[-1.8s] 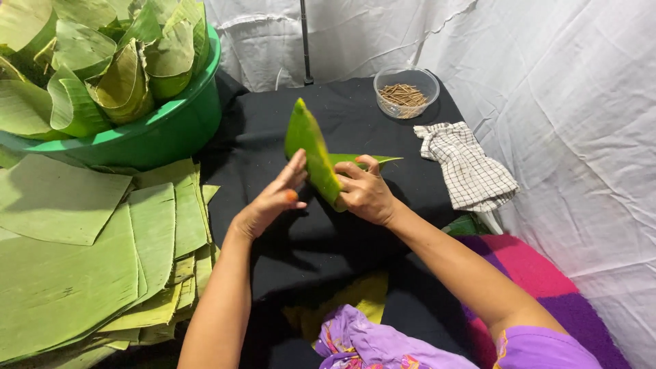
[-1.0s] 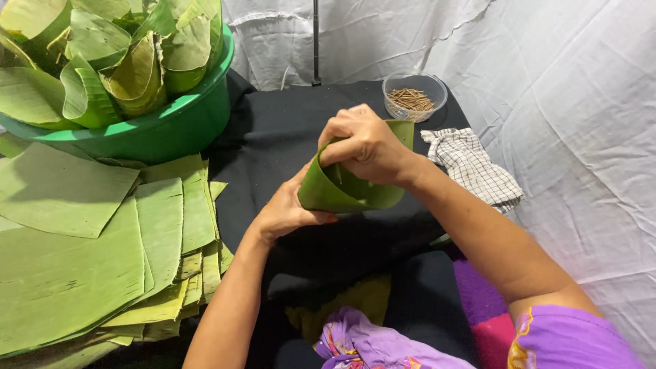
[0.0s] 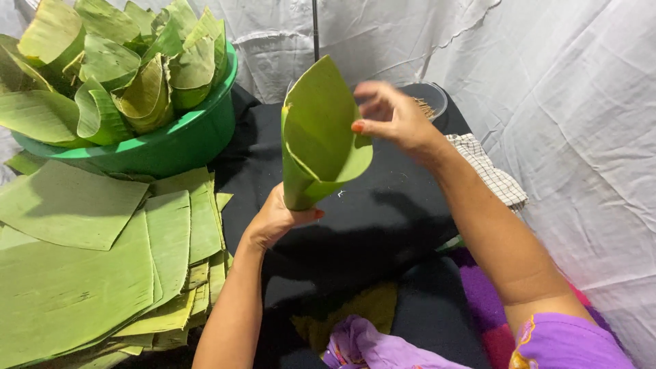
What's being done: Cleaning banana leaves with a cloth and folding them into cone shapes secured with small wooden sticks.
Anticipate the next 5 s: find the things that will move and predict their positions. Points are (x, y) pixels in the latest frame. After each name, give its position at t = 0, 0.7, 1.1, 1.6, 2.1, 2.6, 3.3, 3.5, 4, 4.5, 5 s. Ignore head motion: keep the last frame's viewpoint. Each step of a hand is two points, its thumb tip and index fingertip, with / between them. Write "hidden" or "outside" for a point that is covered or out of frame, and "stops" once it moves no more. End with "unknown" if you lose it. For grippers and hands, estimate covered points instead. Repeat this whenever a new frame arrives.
green banana leaf with a yellow edge: (320, 138) (322, 155) (314, 133) (310, 148) (297, 165) (298, 169) (301, 172) (302, 173) (296, 140) (300, 140) (371, 103)
left hand: (324, 220)/(318, 192) (327, 223)/(311, 221) (299, 191)/(287, 176) (292, 166)/(270, 138) (302, 176)/(295, 173) (322, 196)/(305, 172) (310, 188)/(290, 167) (308, 185)/(284, 164) (307, 172)/(256, 162) (327, 179)/(320, 169) (372, 136)/(351, 107)
right hand: (352, 128)/(354, 87) (335, 111)/(320, 98) (276, 185)/(302, 160) (324, 188)/(327, 178) (326, 209)/(329, 198) (342, 199)/(332, 180) (354, 182)/(353, 166) (347, 179)/(348, 164) (352, 174)/(355, 166) (317, 205)/(323, 202) (374, 144)/(377, 132)

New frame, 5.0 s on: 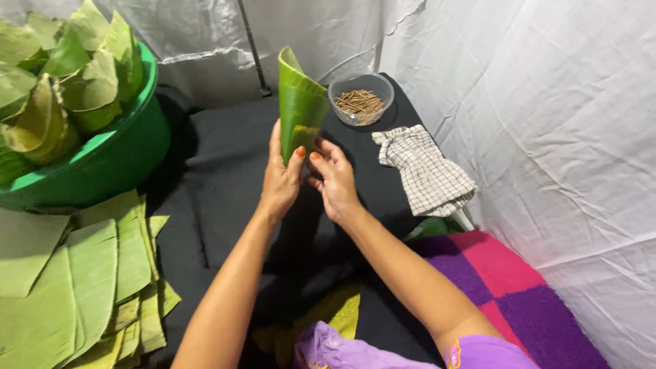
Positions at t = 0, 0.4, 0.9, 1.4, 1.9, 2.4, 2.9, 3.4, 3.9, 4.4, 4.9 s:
green banana leaf with a yellow edge: (300, 111) (305, 96) (297, 98) (295, 101) (295, 98) (293, 101) (293, 101) (293, 102) (293, 101) (289, 101) (287, 86)
small wooden stick: hidden hidden hidden hidden hidden hidden hidden hidden (360, 110) (308, 126) (296, 131)
left hand: (304, 146)/(280, 117) (297, 122)/(288, 108) (289, 127)/(282, 114) (289, 127)/(280, 116) (290, 126)/(281, 115) (287, 128)/(279, 117) (287, 128)/(279, 116) (288, 128)/(279, 117) (288, 128)/(279, 117) (286, 127)/(275, 115) (287, 127)/(269, 107)
right hand: (310, 153)/(315, 139) (357, 106)/(355, 99) (346, 110)/(346, 109) (361, 103)/(357, 105) (353, 114)/(353, 112) (355, 122)/(357, 120) (344, 116)/(342, 114) (353, 121)/(353, 118) (355, 104)/(359, 103) (313, 131)/(310, 125) (300, 137)/(301, 132)

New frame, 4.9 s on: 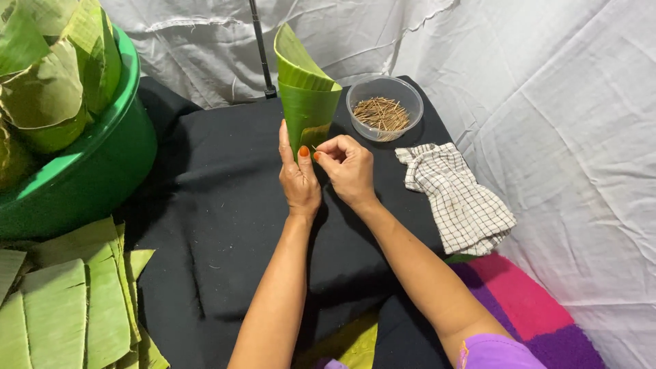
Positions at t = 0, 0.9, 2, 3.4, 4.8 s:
green banana leaf with a yellow edge: (306, 97) (329, 105) (340, 104) (344, 171) (307, 178)
left hand: (304, 148)/(283, 121) (308, 144)/(308, 124) (328, 164)/(315, 128) (245, 147)/(248, 136) (215, 166)/(211, 153)
right hand: (317, 156)/(319, 151) (318, 156)/(321, 150) (399, 131)/(354, 112) (359, 160)/(351, 137) (384, 164)/(336, 123)

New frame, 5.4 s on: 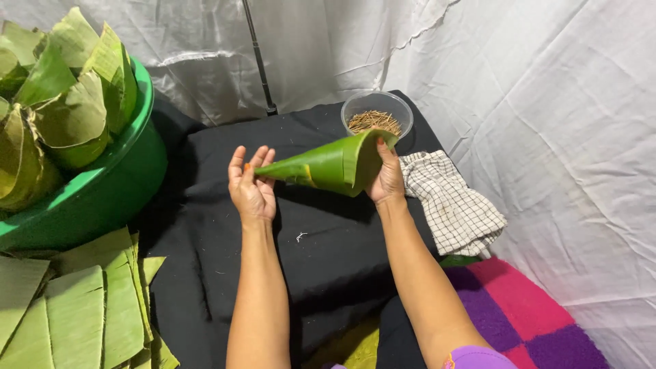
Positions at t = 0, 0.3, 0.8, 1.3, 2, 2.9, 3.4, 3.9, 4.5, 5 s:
green banana leaf with a yellow edge: (333, 166) (337, 171) (330, 203) (330, 290) (302, 295) (270, 321) (283, 277) (236, 228) (126, 228) (31, 188)
left hand: (248, 162)/(239, 148) (247, 175)/(238, 156) (242, 230)/(247, 211) outside/(314, 332) (247, 319)/(224, 290) (185, 324)/(185, 314) (220, 349)/(224, 299) (145, 312)/(141, 278) (2, 332)/outside outside
right hand: (375, 137)/(376, 129) (391, 142)/(379, 130) (371, 189)/(379, 171) (330, 234)/(309, 181) (399, 272)/(317, 223) (347, 308)/(325, 249) (340, 234)/(334, 218) (293, 202)/(287, 193) (181, 207)/(178, 195) (109, 181)/(98, 166)

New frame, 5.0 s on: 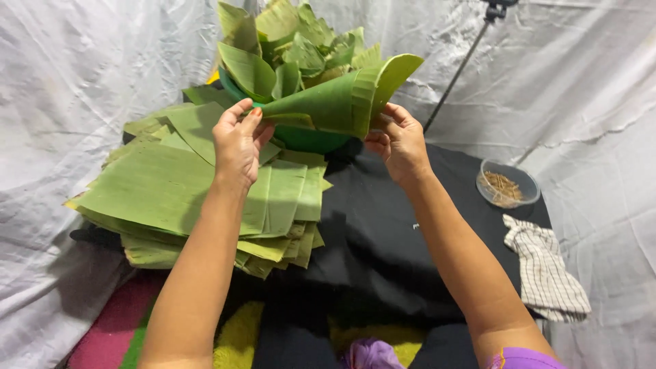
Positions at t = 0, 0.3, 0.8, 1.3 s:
green banana leaf with a yellow edge: (343, 100) (357, 52) (370, 7) (412, 11)
left hand: (257, 107)/(249, 101) (268, 61)/(263, 60) (298, 60)/(279, 41) (355, 105)/(357, 101)
right hand: (378, 116)/(376, 106) (381, 77)/(385, 68) (404, 26)/(403, 12) (446, 23)/(447, 17)

